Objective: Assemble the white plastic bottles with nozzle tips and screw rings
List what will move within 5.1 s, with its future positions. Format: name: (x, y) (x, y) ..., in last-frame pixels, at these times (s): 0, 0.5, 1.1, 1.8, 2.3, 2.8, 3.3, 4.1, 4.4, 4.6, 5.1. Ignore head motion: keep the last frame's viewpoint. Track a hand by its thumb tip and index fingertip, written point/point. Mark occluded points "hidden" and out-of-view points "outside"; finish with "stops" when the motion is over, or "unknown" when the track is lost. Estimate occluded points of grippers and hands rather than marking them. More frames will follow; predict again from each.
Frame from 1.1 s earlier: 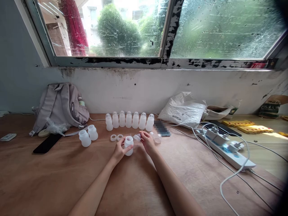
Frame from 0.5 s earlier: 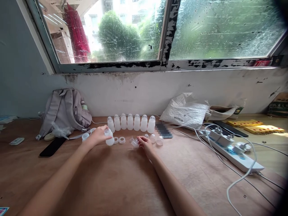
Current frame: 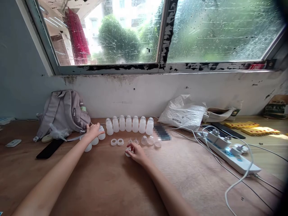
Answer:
white screw ring: (128, 152) (128, 153) (127, 152) (124, 153) (125, 151) (124, 148) (118, 142) (118, 143) (118, 143) (118, 143) hidden
clear nozzle tip: (129, 149) (129, 150) (128, 150) hidden hidden (134, 145) (127, 142) stops
left hand: (104, 131)/(100, 128) (105, 127)/(101, 122) (123, 147)/(122, 140) (128, 158)/(129, 149) (127, 154)/(129, 148) (127, 151)/(127, 144) (120, 144)/(119, 138) (119, 144)/(116, 138) (119, 144)/(116, 138) (119, 145)/(116, 138) (122, 146)/(119, 138)
right hand: (127, 151)/(127, 149) (127, 152)/(129, 150) (127, 151)/(129, 152) (126, 149)/(128, 152) (125, 148)/(128, 151) (135, 140)/(135, 144) (127, 143)/(127, 140) (126, 143)/(125, 140) (127, 142)/(126, 136) (134, 140)/(133, 137) (133, 146)/(129, 145)

